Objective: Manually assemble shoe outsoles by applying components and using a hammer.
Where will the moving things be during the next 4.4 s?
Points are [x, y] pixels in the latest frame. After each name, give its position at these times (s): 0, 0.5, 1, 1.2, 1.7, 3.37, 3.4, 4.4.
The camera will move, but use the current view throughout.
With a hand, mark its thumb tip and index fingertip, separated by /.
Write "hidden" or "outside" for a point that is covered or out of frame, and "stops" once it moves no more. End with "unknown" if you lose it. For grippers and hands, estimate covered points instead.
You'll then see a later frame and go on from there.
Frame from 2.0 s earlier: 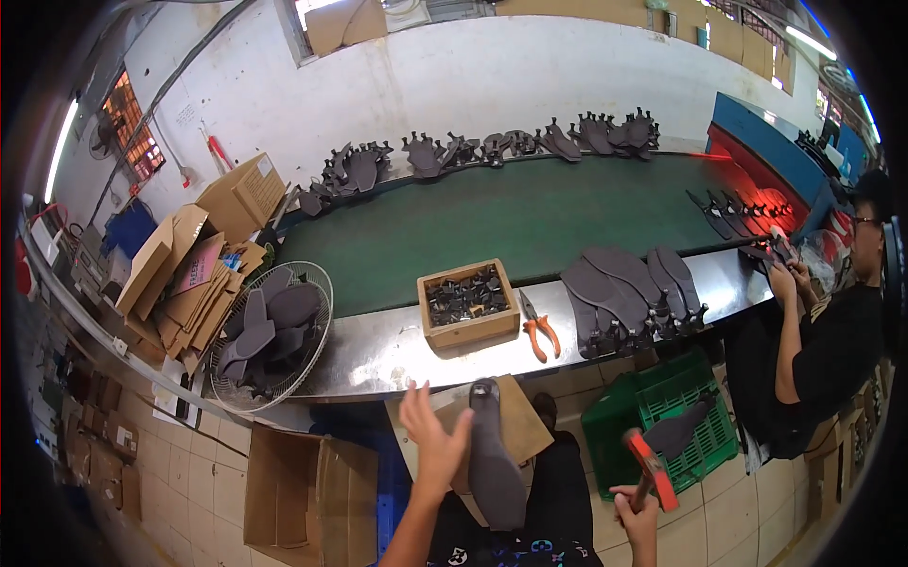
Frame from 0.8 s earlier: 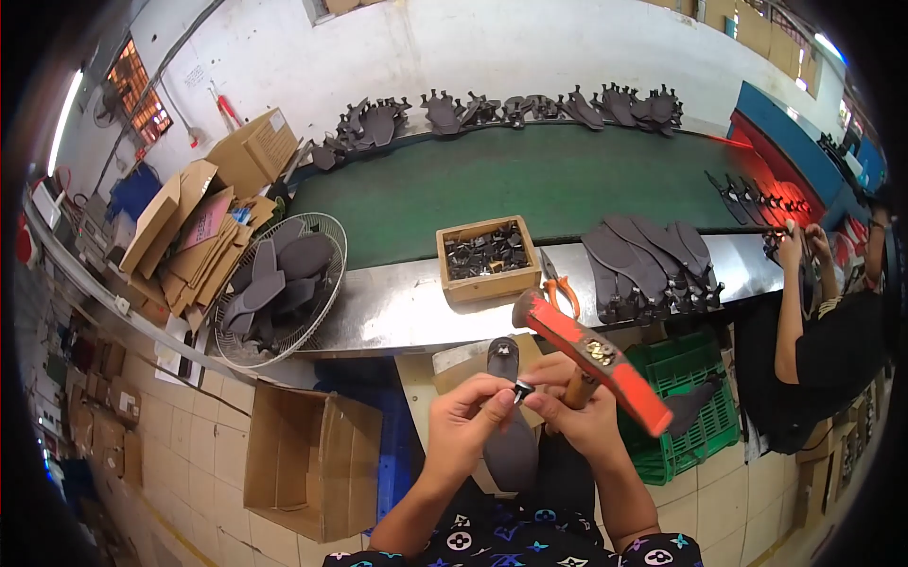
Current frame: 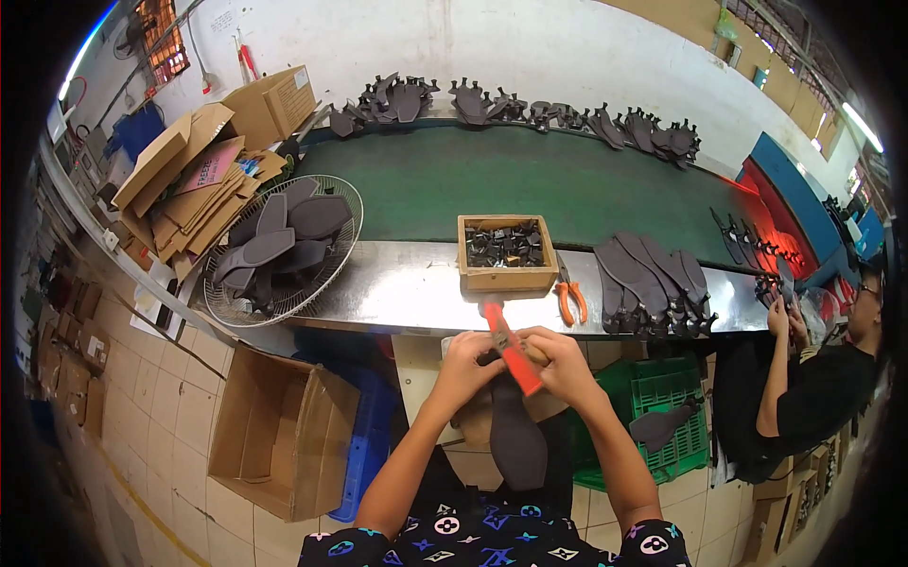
red-headed hammer with wooden handle: [516, 349] [545, 361] [562, 379] [540, 367] [524, 402] [534, 401] stops
dark grey heeled shoe sole: [514, 422] [512, 422] [513, 423] [515, 422] [514, 535] [545, 544] [547, 545] [429, 394]
small black heel tip: hidden hidden [506, 351] [510, 378] [524, 477] [565, 491] [566, 492] [461, 295]
left hand: [508, 361]/[504, 345] [502, 363]/[506, 345] [506, 377]/[477, 316] [504, 377]/[499, 338] [522, 498]/[532, 506] [560, 502]/[559, 518] [561, 502]/[558, 517] [426, 384]/[416, 353]
right hand: [519, 360]/[517, 346] [547, 395]/[553, 357] [557, 410]/[563, 360] [548, 391]/[548, 349] [530, 442]/[506, 416] [570, 488]/[551, 473] [571, 491]/[552, 474] [647, 334]/[648, 328]

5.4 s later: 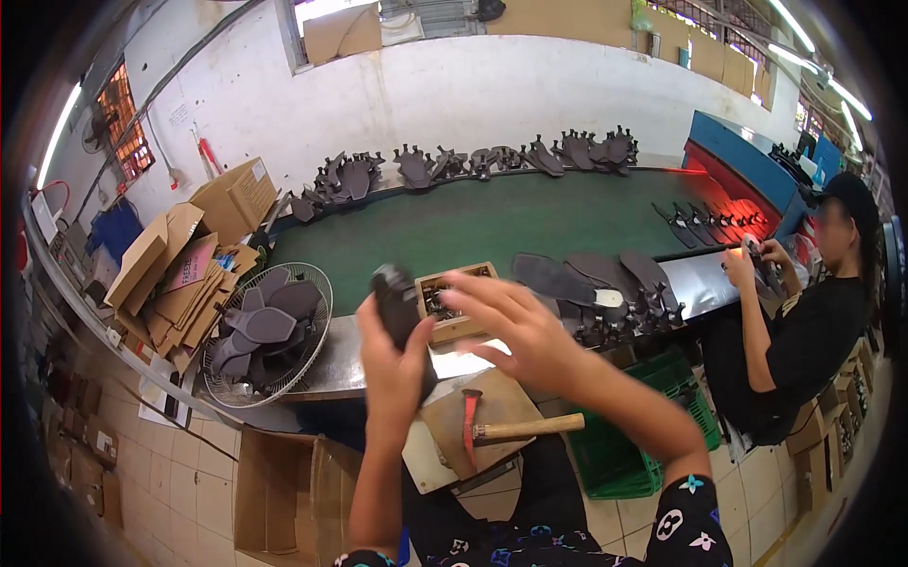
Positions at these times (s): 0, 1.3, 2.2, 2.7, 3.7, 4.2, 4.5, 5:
red-headed hammer with wooden handle: [505, 430] [603, 406] [549, 377] [468, 376] [535, 393] [509, 393] [498, 400] [503, 432]
dark grey heeled shoe sole: [404, 329] [478, 437] [468, 444] [488, 462] [484, 460] [488, 459] [498, 513] outside
small black heel tip: hidden [475, 338] [489, 400] [481, 398] [468, 396] [483, 432] [495, 459] [521, 529]
left hand: [438, 326]/[393, 292] [472, 336]/[475, 335] [464, 393]/[453, 383] [481, 405]/[470, 388] [473, 413]/[447, 376] [478, 418]/[458, 379] [496, 472]/[494, 472] [520, 547]/[549, 554]
right hand: [469, 361]/[460, 302] [567, 421]/[565, 404] [493, 411]/[498, 396] [484, 394]/[477, 384] [529, 434]/[528, 389] [522, 434]/[518, 400] [525, 425]/[512, 397] [534, 523]/[504, 534]

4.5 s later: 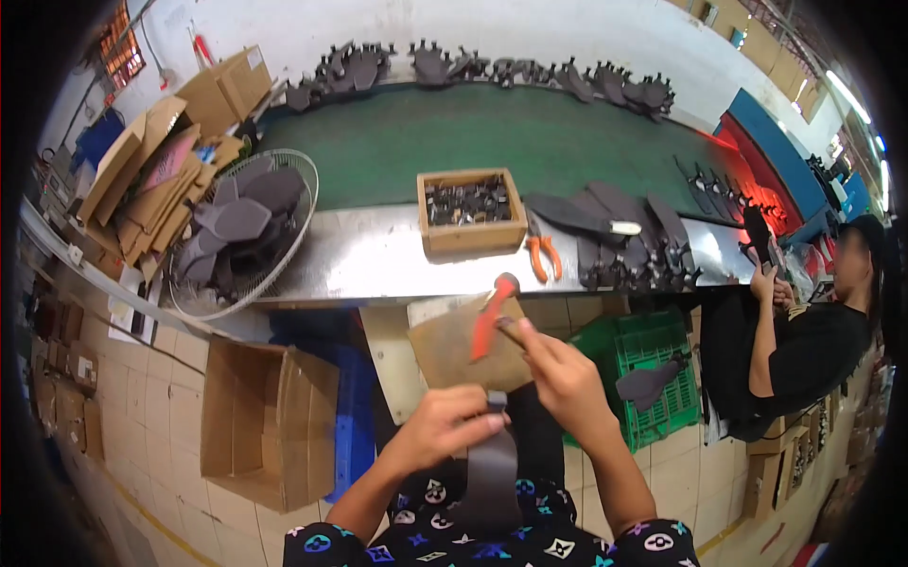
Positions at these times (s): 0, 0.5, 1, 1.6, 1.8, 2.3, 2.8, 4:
red-headed hammer with wooden handle: [509, 327] [509, 367] [509, 367] [509, 367] [509, 367] [504, 364] [644, 436] [587, 333]
dark grey heeled shoe sole: [492, 465] [499, 543] [510, 541] [269, 287] [234, 246] stops
dark grey heeled shoe sole: [577, 215] [577, 215] [577, 215] [577, 215] [607, 206] [430, 377] [473, 381] [473, 381]
small black heel tip: [497, 400] [525, 497] [527, 494] hidden hidden hidden hidden hidden
left hand: [497, 417]/[493, 415] [521, 519]/[548, 526] [520, 509]/[541, 489] [268, 262]/[251, 250] [223, 255]/[174, 250] [436, 343]/[413, 302] [465, 273]/[450, 241] [487, 346]/[478, 326]
right hand: [533, 362]/[527, 327] [550, 499]/[506, 501] [523, 490]/[500, 486] [609, 230]/[614, 214] [618, 206]/[614, 201] [498, 373]/[521, 313] [606, 447]/[601, 446] [531, 360]/[521, 346]

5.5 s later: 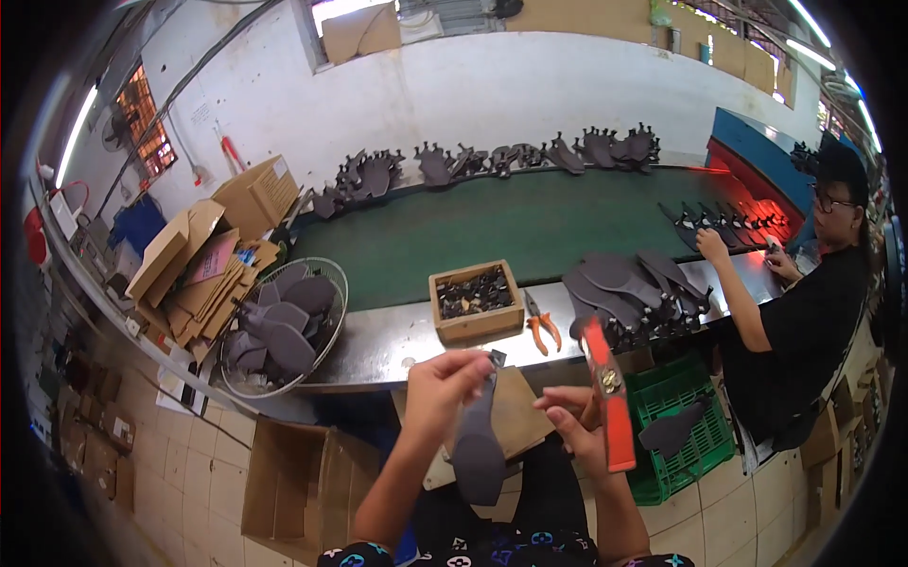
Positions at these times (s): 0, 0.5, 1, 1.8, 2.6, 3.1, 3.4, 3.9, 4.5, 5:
red-headed hammer with wooden handle: [603, 394] [572, 401] [512, 358] [505, 422] [517, 393] [493, 391] [493, 409] [506, 433] stops
dark grey heeled shoe sole: [477, 439] [477, 439] [494, 454] [504, 470] [499, 459] [499, 459] [494, 468] [497, 553] outside outside
small black heel tip: [492, 363] [497, 415] [483, 386] hidden hidden hidden hidden [495, 496] [508, 522] [526, 528]
left hand: [481, 359]/[484, 355] [489, 424]/[487, 410] [483, 398]/[476, 386] [484, 401]/[479, 385] [478, 401]/[482, 385] [483, 413]/[441, 355] [475, 415]/[467, 387] [490, 512]/[506, 514] [509, 539]/[530, 557] [524, 544]/[545, 558]
right hand: [548, 412]/[546, 393] [511, 417]/[510, 404] [489, 376]/[489, 371] [500, 404]/[486, 388] [506, 424]/[506, 397] [492, 427]/[493, 392] [497, 418]/[499, 383] [492, 456]/[482, 430] [526, 505]/[485, 527] [548, 513]/[506, 533]

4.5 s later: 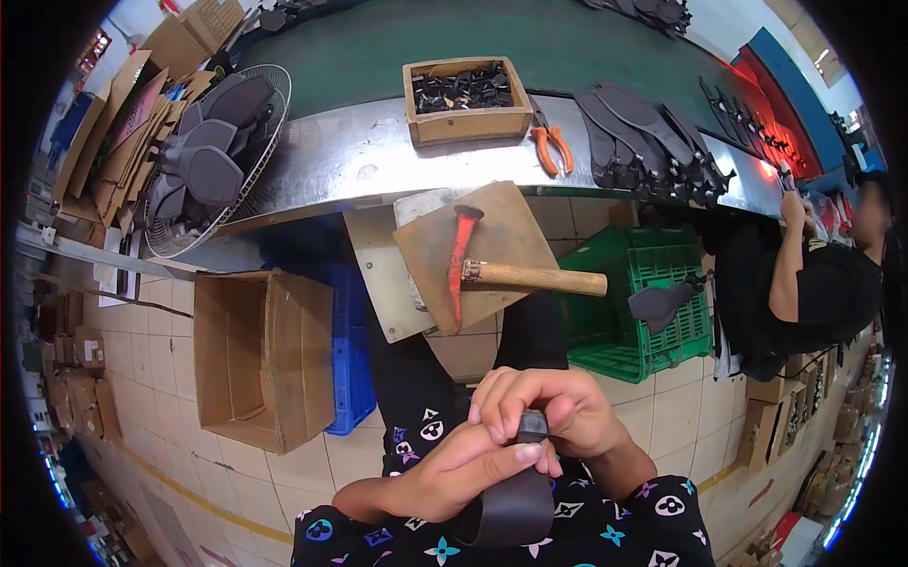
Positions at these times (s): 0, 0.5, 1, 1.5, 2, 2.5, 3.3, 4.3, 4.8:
red-headed hammer with wooden handle: [504, 275] [504, 275] [504, 275] [504, 275] [504, 275] [550, 296] [611, 303] [619, 266] [507, 173]
dark grey heeled shoe sole: [515, 499] [528, 506] [524, 491] [259, 231] [201, 176] stops
dark grey heeled shoe sole: [641, 116] [641, 116] [641, 116] [663, 120] [560, 68] [465, 290] [475, 273] [475, 273] [481, 286]
small black heel tip: [532, 424] [557, 435] hidden hidden hidden hidden hidden hidden hidden
small black heel tip: hidden hidden hidden hidden hidden hidden hidden [525, 281] [471, 189]
left hand: [532, 450]/[551, 470] [552, 458]/[571, 473] [546, 443]/[561, 425] [237, 206]/[244, 195] [488, 205]/[439, 109] [426, 240]/[435, 248] [464, 93]/[457, 93] [502, 289]/[511, 300] [467, 207]/[455, 192]
right hand: [574, 410]/[497, 429] [604, 425]/[527, 439] [551, 430]/[527, 413] [670, 170]/[691, 158] [591, 82]/[567, 111] [588, 323]/[592, 296] [598, 301]/[590, 295] [534, 304]/[539, 270] [490, 202]/[494, 191]

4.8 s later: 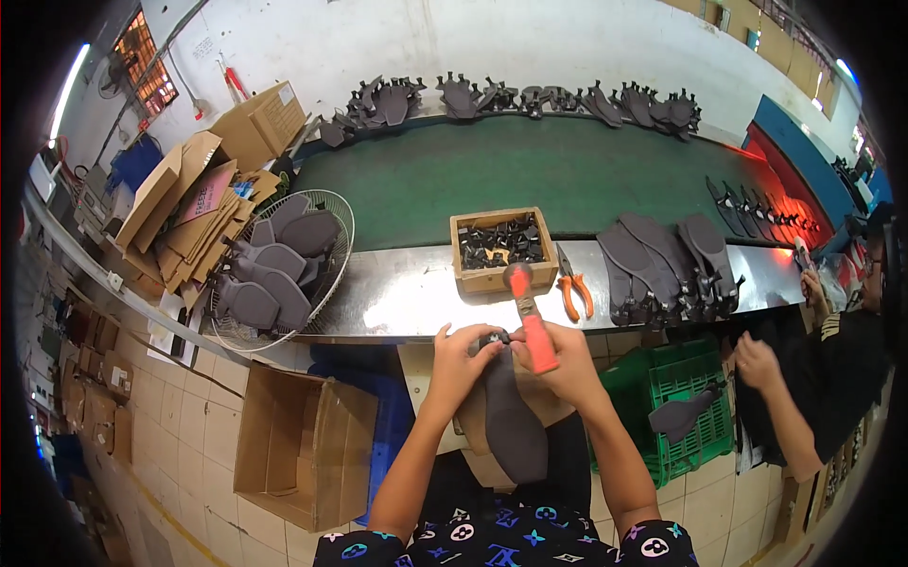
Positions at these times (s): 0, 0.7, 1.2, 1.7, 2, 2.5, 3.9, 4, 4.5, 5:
red-headed hammer with wooden handle: [533, 323] [525, 347] [549, 370] [574, 340] [527, 398] [535, 405] [535, 405] [535, 405] [535, 405] [637, 476]
dark grey heeled shoe sole: [511, 414] [520, 423] [524, 421] [523, 424] [524, 541] outside [265, 270] [243, 305] stops
dark grey heeled shoe sole: hidden [697, 255] [697, 255] [697, 255] [697, 255] [697, 255] [703, 251] [695, 244] [385, 385] [490, 407]
small black heel tip: [504, 337] [499, 348] [504, 346] [520, 420] [532, 483] [543, 538] hidden hidden hidden hidden
left hand: [500, 351]/[492, 337] [499, 360]/[499, 342] [506, 377]/[464, 315] [498, 379]/[494, 362] [527, 504]/[541, 496] [538, 553]/[565, 542] [214, 288]/[206, 288] [206, 304]/[177, 305] [431, 379]/[401, 341] [493, 342]/[454, 300]
right hand: [518, 351]/[522, 341] [526, 376]/[523, 342] [546, 403]/[549, 359] [567, 379]/[565, 335] [534, 414]/[509, 388] [560, 548]/[513, 543] [707, 265]/[715, 264] [698, 251]/[703, 255] [506, 426]/[492, 360] [620, 481]/[628, 481]

